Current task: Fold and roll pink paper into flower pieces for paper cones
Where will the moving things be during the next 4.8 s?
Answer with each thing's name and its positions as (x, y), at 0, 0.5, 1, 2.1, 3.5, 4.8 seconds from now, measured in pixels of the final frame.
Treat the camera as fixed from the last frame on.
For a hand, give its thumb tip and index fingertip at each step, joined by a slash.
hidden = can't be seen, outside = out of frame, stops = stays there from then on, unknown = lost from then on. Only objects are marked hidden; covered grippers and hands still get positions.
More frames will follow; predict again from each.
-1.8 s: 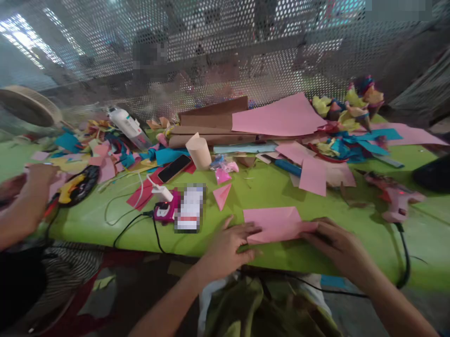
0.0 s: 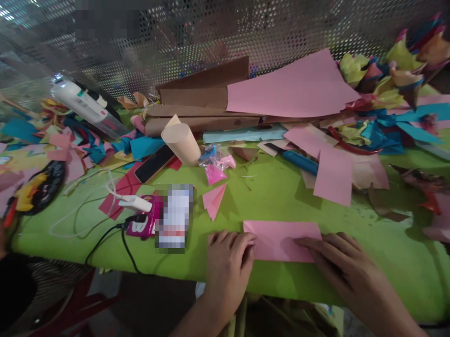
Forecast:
pink square paper sheet: (282, 241) (277, 238) (277, 237) (277, 238) (287, 244) (299, 246)
left hand: (248, 246)/(256, 241) (244, 244)/(254, 240) (248, 238)/(257, 221) (267, 237)/(263, 214) (285, 266)/(268, 226) unknown
right hand: (312, 252)/(296, 242) (307, 246)/(293, 236) (309, 242)/(294, 225) (303, 235)/(291, 218) (309, 247)/(302, 232) (326, 253)/(332, 217)

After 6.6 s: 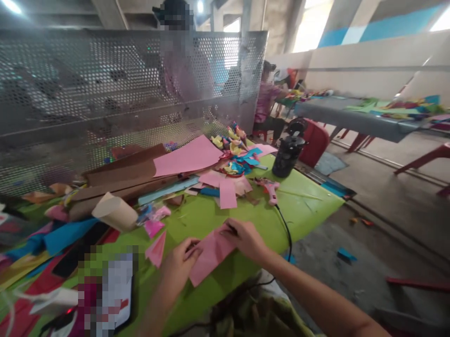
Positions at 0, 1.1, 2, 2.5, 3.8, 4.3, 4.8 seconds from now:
pink square paper sheet: (212, 253) (218, 253) (216, 250) (218, 251) (219, 253) (219, 251) (231, 258)
left hand: (202, 248)/(203, 246) (194, 261)/(198, 239) (233, 299)/(225, 256) (233, 302)/(223, 255) (212, 276)/(203, 246) (218, 285)/(222, 258) (217, 299)/(223, 266)
right hand: (225, 232)/(232, 235) (227, 239)/(232, 240) (231, 237)/(227, 222) (241, 280)/(225, 256) (245, 276)/(232, 252) (232, 261)/(212, 254) (251, 252)/(245, 258)

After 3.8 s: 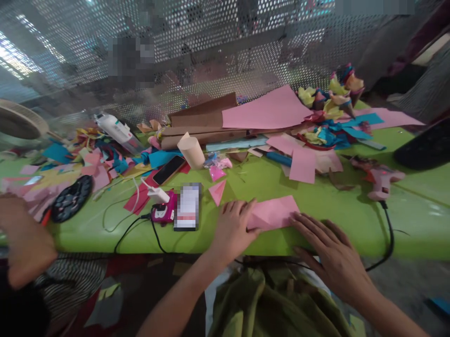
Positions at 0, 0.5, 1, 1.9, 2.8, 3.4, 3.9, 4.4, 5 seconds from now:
pink square paper sheet: (273, 213) (278, 212) (286, 223) (284, 212) stops
left hand: (259, 229)/(257, 201) (267, 238)/(278, 219) (262, 247)/(276, 226) (256, 218)/(255, 205) (254, 215)/(256, 207) (254, 215)/(256, 210) (256, 216)/(265, 206) (283, 250)/(286, 219) (281, 251)/(281, 219)
right hand: (297, 245)/(291, 219) (291, 227)/(272, 211) (315, 229)/(306, 231) (308, 217)/(309, 196) (306, 221)/(294, 211) (305, 216)/(293, 208) (302, 217)/(293, 209) (305, 216)/(295, 209) (305, 247)/(296, 223)

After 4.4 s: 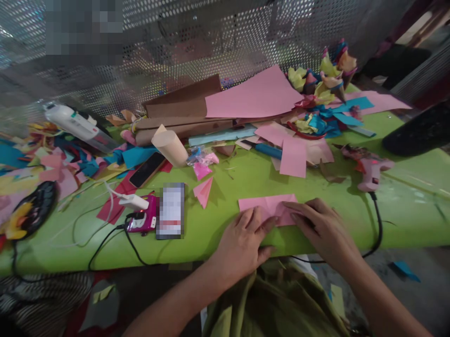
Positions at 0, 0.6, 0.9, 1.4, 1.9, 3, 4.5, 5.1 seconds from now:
pink square paper sheet: (268, 211) (270, 211) (269, 212) (269, 214) (272, 213) (271, 221) (263, 212) (272, 223)
left hand: (274, 250)/(277, 219) (272, 252)/(271, 219) (257, 255)/(259, 223) (239, 256)/(247, 230) (258, 227)/(252, 196) (252, 216)/(259, 205) (258, 222)/(249, 211) (247, 244)/(241, 222)
right hand: (296, 214)/(285, 206) (295, 246)/(287, 224) (302, 245)/(293, 224) (302, 247)/(292, 225) (295, 230)/(291, 205) (292, 213)/(281, 206) (288, 214)/(286, 217) (303, 230)/(295, 228)

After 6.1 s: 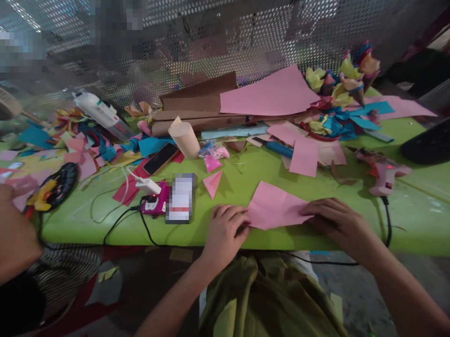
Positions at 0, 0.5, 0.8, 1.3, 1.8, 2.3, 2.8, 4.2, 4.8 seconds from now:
pink square paper sheet: (277, 209) (271, 202) (269, 203) (272, 205) (271, 211) (273, 213) (269, 202) (256, 153) (263, 145)
left hand: (248, 226)/(251, 226) (243, 217)/(243, 223) (241, 217)/(250, 207) (267, 212)/(256, 194) (264, 217)/(258, 204) (264, 218)/(261, 197) (266, 205)/(262, 195) (250, 165)/(244, 162) (254, 168)/(252, 171)
right hand: (309, 216)/(300, 216) (294, 201)/(295, 202) (290, 200)/(293, 197) (288, 205)/(290, 203) (289, 209)/(289, 208) (285, 211)/(287, 209) (281, 203)/(278, 187) (280, 143)/(282, 149) (259, 160)/(263, 163)

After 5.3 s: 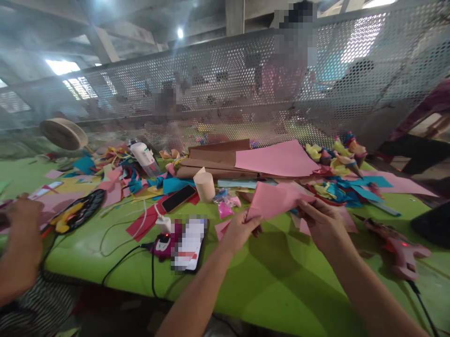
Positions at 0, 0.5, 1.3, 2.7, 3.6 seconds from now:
pink square paper sheet: (276, 199) (276, 200) (274, 207) (275, 225) (277, 208)
left hand: (265, 216)/(263, 220) (259, 213)/(263, 220) (249, 207)/(251, 209) (259, 222)/(263, 221) (254, 214)/(257, 215)
right hand: (299, 202)/(300, 204) (300, 202)/(301, 195) (292, 219)/(286, 218) (285, 215)/(275, 203) (297, 208)/(295, 199)

